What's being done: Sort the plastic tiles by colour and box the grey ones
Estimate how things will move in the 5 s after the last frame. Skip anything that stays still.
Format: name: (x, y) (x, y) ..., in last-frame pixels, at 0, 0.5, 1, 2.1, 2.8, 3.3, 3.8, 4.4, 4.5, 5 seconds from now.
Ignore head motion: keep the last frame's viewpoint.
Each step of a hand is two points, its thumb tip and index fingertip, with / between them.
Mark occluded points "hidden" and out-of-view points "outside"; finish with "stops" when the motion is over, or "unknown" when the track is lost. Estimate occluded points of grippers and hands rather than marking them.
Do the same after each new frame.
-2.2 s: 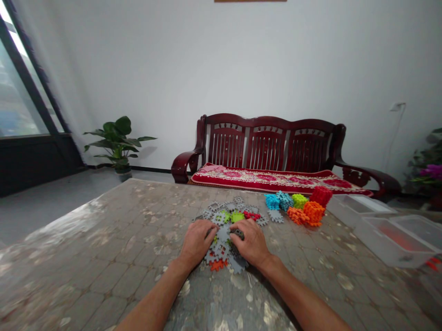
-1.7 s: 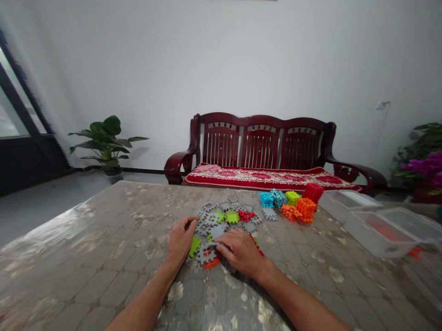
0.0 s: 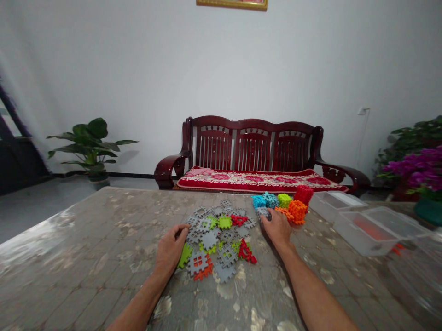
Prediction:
grey solid tile: (209, 239) (209, 239) (209, 239) (207, 240) (207, 240) (207, 234) (208, 234) (242, 211) (258, 209) (264, 214)
lime green solid tile: (184, 256) (184, 256) (184, 256) hidden hidden (192, 255) stops
left hand: (186, 229)/(189, 228) (186, 229)/(190, 229) (186, 229)/(189, 228) (200, 244)/(200, 238) (200, 240)/(201, 237) (202, 234)/(196, 228) (203, 232)/(195, 228) (185, 222)/(184, 220) (178, 221)/(176, 220) (185, 227)/(184, 224)
right hand: (263, 216)/(267, 210) (264, 220)/(270, 215) (257, 222)/(254, 218) (215, 245)/(215, 236) (217, 239)/(212, 233) (215, 243)/(210, 225) (215, 242)/(214, 221) (243, 217)/(247, 206) (257, 213)/(263, 205) (264, 217)/(271, 209)

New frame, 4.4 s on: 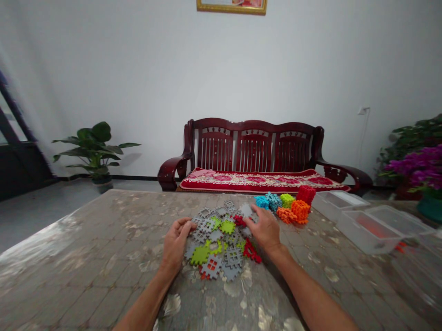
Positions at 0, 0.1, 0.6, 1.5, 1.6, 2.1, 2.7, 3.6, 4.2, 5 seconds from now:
grey solid tile: (246, 211) (262, 209) (268, 214) (268, 215) (268, 215) (268, 215) hidden hidden hidden hidden
grey patterned tile: hidden hidden hidden hidden (207, 225) (207, 224) (267, 210) (268, 215) stops
left hand: (191, 222)/(190, 221) (184, 222)/(182, 220) (191, 227)/(189, 225) (184, 231)/(187, 225) (182, 234)/(185, 225) (183, 235)/(186, 226) (184, 234)/(187, 226) (187, 237)/(191, 227) (188, 237)/(192, 229) (191, 233)/(195, 224)
right hand: (247, 217)/(250, 206) (260, 213)/(267, 205) (267, 217)/(274, 209) (249, 222)/(245, 215) (229, 227)/(224, 219) (208, 232)/(209, 220) (268, 213)/(272, 208) (221, 211)/(217, 207) (216, 217)/(212, 218) (243, 228)/(241, 220)

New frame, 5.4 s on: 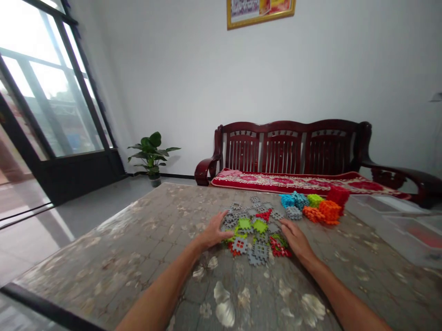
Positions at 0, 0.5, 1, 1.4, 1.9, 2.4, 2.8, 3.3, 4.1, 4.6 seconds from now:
grey solid tile: hidden hidden hidden hidden hidden (249, 210) (269, 217) (275, 222) (295, 206) (294, 206)
orange tile: (236, 249) (235, 232) (233, 217) stops
left hand: (234, 234)/(228, 213) (245, 246)/(243, 234) (236, 216)/(233, 218) (239, 215)/(238, 206) (250, 223)/(252, 222) (240, 206)/(242, 209) (259, 214)/(258, 220) (267, 220)/(265, 225) (214, 211)/(216, 209) (216, 211)/(217, 210)
right hand: (282, 225)/(277, 222) (280, 229)/(274, 229) (280, 230)/(274, 229) (280, 233)/(274, 229) (280, 234)/(273, 229) (281, 234)/(273, 230) (275, 232)/(273, 218) (271, 235)/(267, 223) (294, 211)/(303, 205) (295, 212)/(301, 205)

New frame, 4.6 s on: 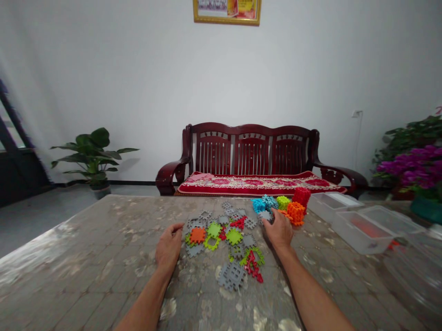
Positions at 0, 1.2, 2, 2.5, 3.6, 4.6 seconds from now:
grey solid tile: (195, 249) (195, 249) (195, 249) (194, 250) (219, 234) (267, 212)
orange tile: (198, 235) (198, 235) (198, 235) (198, 235) (198, 235) (198, 224)
left hand: (178, 229)/(181, 226) (180, 229)/(184, 227) (186, 232)/(187, 231) (194, 252)/(192, 236) (218, 238)/(213, 229) (198, 225)/(196, 219)
right hand: (266, 218)/(271, 209) (258, 219)/(260, 210) (269, 213)/(271, 210) (250, 224)/(246, 225) (223, 244)/(222, 229) (267, 214)/(273, 207)

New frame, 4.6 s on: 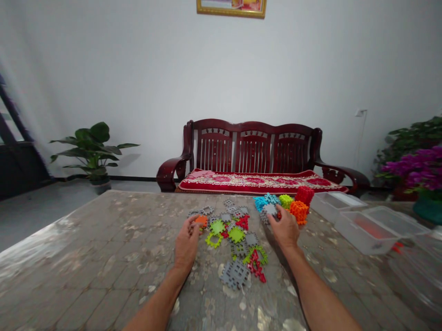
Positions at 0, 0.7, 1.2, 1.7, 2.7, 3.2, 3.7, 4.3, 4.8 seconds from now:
grey patterned tile: hidden hidden hidden hidden (234, 226) (240, 224) (242, 230) (241, 229) (270, 210)
left hand: (201, 222)/(199, 217) (199, 225)/(200, 220) (198, 230)/(203, 225) (216, 244)/(218, 236) (219, 244)/(223, 239) (216, 243)/(222, 237) stops
right hand: (270, 213)/(275, 206) (270, 214)/(275, 206) (248, 227)/(244, 220) (245, 230)/(243, 236) (240, 232)/(232, 221) (245, 219)/(245, 230) (248, 224)/(247, 224) (245, 236)/(242, 222) (273, 211)/(278, 204)

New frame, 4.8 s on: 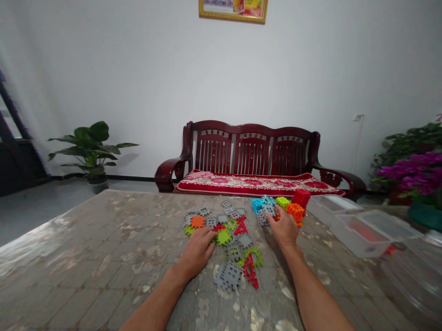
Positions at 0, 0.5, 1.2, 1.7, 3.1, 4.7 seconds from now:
left hand: (212, 243)/(219, 237) (212, 244)/(219, 238) (202, 243)/(210, 240) (186, 228)/(184, 219) (247, 306)/(250, 265) (194, 218)/(192, 213)
right hand: (270, 213)/(274, 206) (266, 214)/(272, 207) (246, 228)/(242, 222) (241, 222)/(237, 218) (248, 219)/(240, 224) (246, 218)/(240, 226)

